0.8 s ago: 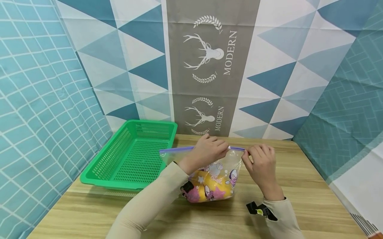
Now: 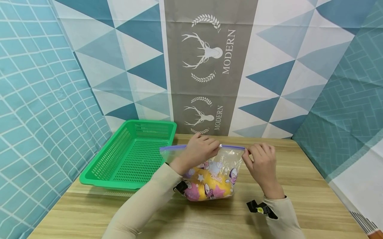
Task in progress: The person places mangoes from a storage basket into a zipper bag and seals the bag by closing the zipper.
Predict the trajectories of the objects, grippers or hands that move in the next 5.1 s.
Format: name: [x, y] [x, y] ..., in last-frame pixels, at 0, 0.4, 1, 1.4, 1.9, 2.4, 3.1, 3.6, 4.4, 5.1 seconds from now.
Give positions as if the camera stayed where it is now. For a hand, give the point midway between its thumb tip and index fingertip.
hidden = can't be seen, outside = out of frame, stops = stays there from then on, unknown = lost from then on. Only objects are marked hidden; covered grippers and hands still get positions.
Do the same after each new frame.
left hand: [216, 148] [209, 148] [201, 147] [196, 146] [188, 146] [180, 146] [171, 146] [165, 146] stops

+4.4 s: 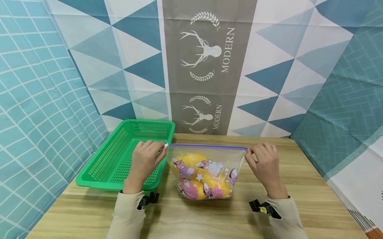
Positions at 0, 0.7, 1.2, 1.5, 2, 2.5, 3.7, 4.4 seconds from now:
clear cartoon-print zipper bag of mangoes: [206, 172] [206, 171] [207, 171] [208, 170] [210, 175] [210, 178] [210, 171] [210, 165]
left hand: [162, 147] [163, 145] [164, 145] [165, 146] [165, 148] [166, 147] [172, 136] [174, 130]
right hand: [248, 153] [248, 149] [248, 147] [249, 147] [253, 148] [249, 151] [242, 140] [238, 135]

